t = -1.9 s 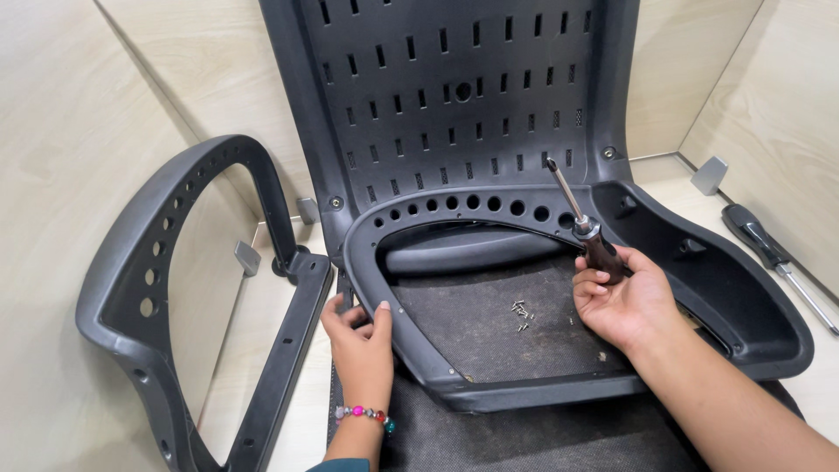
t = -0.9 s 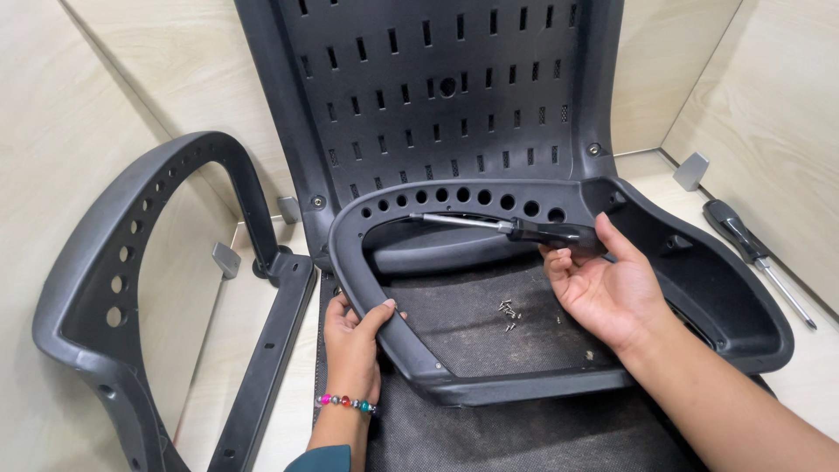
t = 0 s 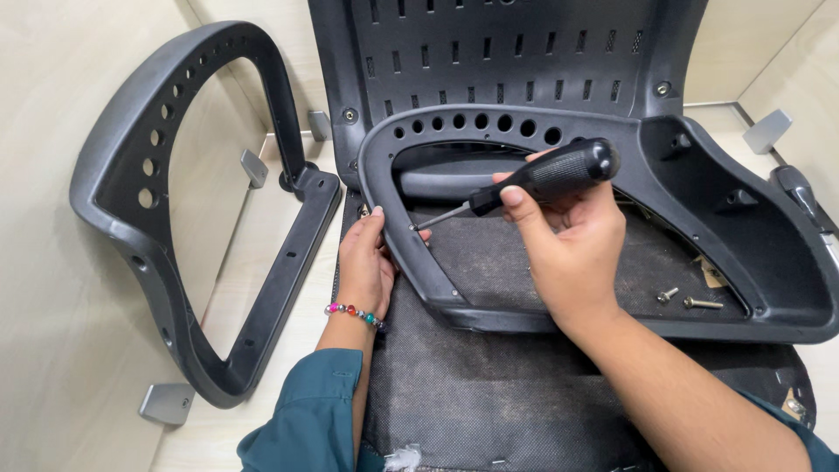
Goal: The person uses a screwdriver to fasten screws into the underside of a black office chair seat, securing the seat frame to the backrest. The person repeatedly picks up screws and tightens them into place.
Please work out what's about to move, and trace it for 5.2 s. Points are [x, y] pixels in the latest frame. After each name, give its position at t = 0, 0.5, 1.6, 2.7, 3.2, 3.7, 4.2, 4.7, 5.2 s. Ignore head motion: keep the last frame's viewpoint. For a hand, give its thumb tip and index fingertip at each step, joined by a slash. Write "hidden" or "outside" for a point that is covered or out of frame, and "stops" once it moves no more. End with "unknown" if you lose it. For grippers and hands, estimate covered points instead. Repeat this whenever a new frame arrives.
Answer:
black-handled screwdriver: [524, 186] [513, 190] [468, 168] [480, 151] [467, 149] [453, 154] [470, 154] [464, 141] [474, 138]
left hand: [375, 209]/[393, 215] [375, 209]/[395, 216] [409, 218]/[400, 215] [407, 213]/[398, 214] [406, 214]/[398, 215] [404, 214]/[398, 215] [405, 212]/[396, 213] [409, 216]/[399, 217] [407, 218]/[397, 213]
right hand: [509, 190]/[534, 163] [484, 202]/[511, 170] [435, 195]/[459, 180] [448, 186]/[457, 161] [427, 163]/[461, 136] [424, 198]/[437, 148] [422, 153]/[458, 152] [430, 152]/[444, 134] [442, 220]/[435, 220]

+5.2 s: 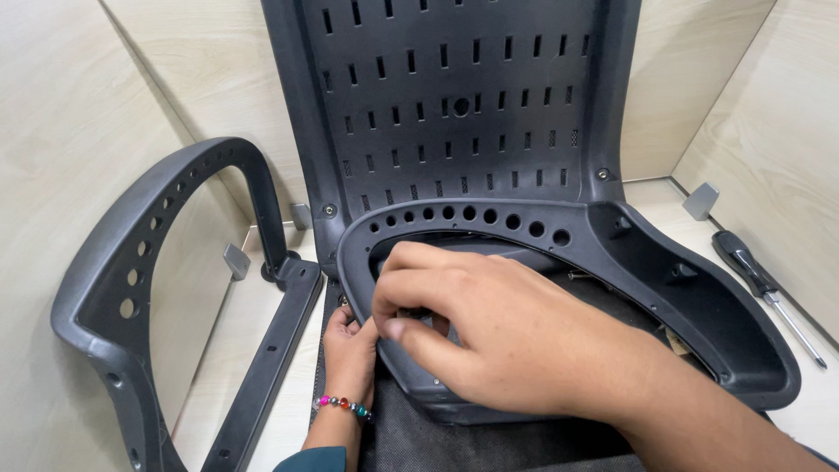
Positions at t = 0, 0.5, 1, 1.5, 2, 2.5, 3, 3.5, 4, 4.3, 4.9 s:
black-handled screwdriver: [429, 254] [438, 249] [436, 246] [430, 233] [420, 253] [425, 262] [429, 272] [446, 260] [452, 258] [447, 274] [463, 266]
black plastic armrest with holes: [575, 231] [576, 228] [606, 217] [570, 223] [590, 224] [572, 231] [567, 235] stops
right hand: [404, 333]/[399, 329] [426, 263]/[441, 238] [458, 241]/[432, 230] [419, 221]/[435, 190] [427, 266]/[423, 233] [420, 297]/[420, 289] [408, 301]/[410, 263] [430, 281]/[430, 270] [438, 282]/[442, 222] [443, 300]/[443, 255] [462, 274]/[460, 246]

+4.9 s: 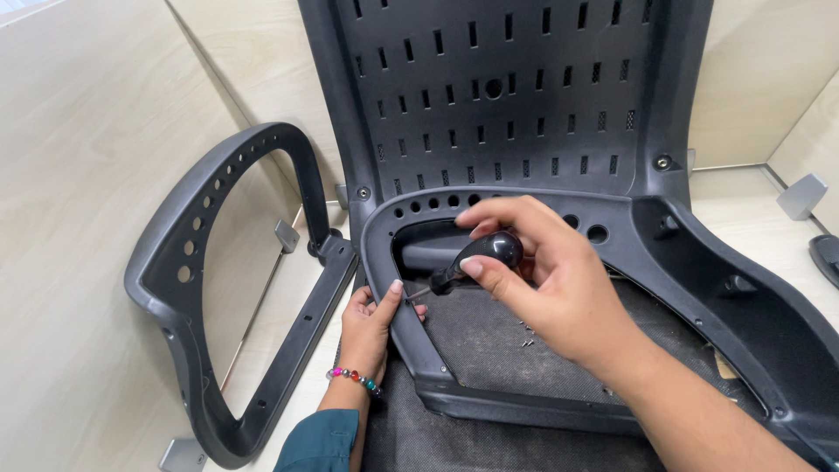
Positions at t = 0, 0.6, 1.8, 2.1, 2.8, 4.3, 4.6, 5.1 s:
black-handled screwdriver: [475, 260] [475, 271] [499, 301] [483, 306] [420, 233] [418, 245] [388, 263] [391, 272]
left hand: [397, 283]/[395, 289] [377, 272]/[398, 288] [396, 291]/[394, 282] stops
right hand: [472, 267]/[474, 238] [470, 287]/[468, 260] [522, 317]/[534, 275] [488, 328]/[500, 279] [416, 255]/[412, 227] [397, 258]/[403, 232] [393, 276]/[367, 253] [392, 250]/[398, 251]

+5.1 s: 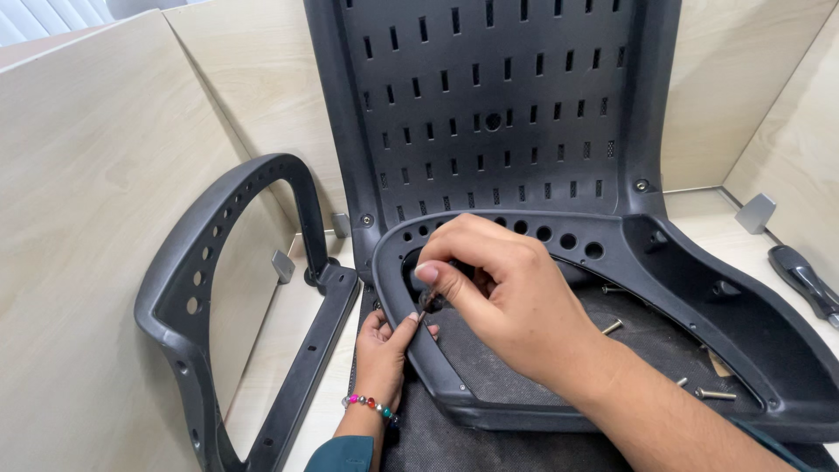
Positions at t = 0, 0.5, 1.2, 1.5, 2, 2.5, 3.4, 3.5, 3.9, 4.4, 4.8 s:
black-handled screwdriver: [427, 294] [435, 275] [448, 271] [444, 272] [456, 257] [457, 270] [466, 290] [469, 293] [484, 289] [486, 271] [471, 285]
right hand: [429, 272]/[432, 273] [445, 283]/[412, 267] [443, 296]/[433, 269] [438, 285]/[421, 276] [462, 257]/[435, 244] [457, 286]/[438, 261] [484, 288]/[458, 270] [469, 307]/[461, 285] [488, 307]/[465, 266] [484, 298]/[461, 238] [455, 307]/[446, 286]

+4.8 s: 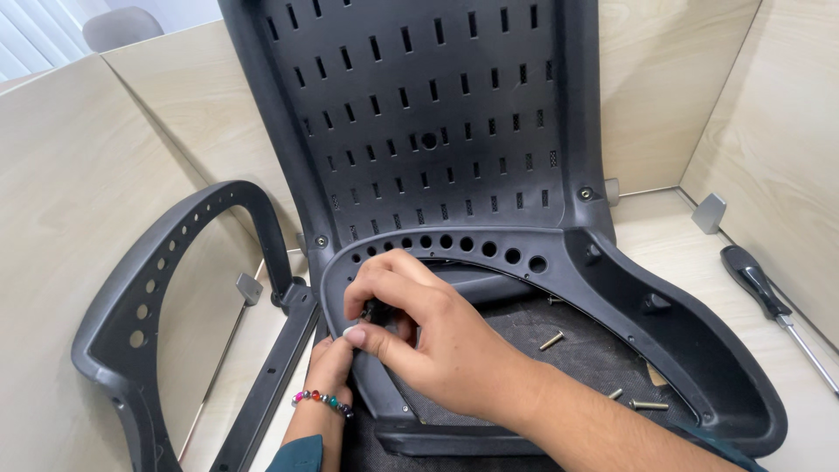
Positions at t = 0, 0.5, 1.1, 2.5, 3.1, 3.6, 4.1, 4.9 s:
black-handled screwdriver: [376, 312] [454, 292] [508, 306] [509, 317] [509, 317] [510, 317] stops
left hand: [362, 328]/[367, 326] [370, 316]/[363, 325] [345, 352]/[334, 341] [370, 336]/[370, 332] [368, 334]/[366, 329] [372, 343]/[368, 336] [370, 340]/[366, 336] [360, 355]/[374, 338]
right hand: [358, 335]/[351, 315] [456, 288]/[472, 264] [544, 269]/[549, 281] [539, 274]/[551, 289] [540, 275]/[553, 290] stops

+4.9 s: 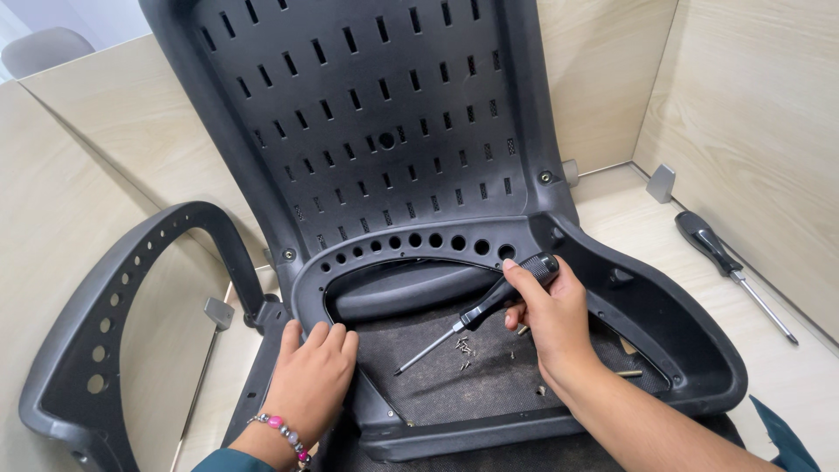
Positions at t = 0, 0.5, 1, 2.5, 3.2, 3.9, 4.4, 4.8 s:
black-handled screwdriver: [484, 309] [484, 311] [483, 296] [489, 295] [491, 290] [486, 291] [484, 295] [480, 296]
left hand: [334, 365]/[347, 346] [339, 357]/[342, 346] [356, 356]/[348, 343] [432, 369]/[430, 364] [429, 359]/[431, 347] [345, 362]/[322, 354] [355, 362]/[337, 345] [372, 372]/[335, 348]
right hand: [508, 264]/[523, 280] [509, 263]/[527, 281] [506, 265]/[526, 282] [513, 262]/[534, 281] [519, 259]/[533, 273] stops

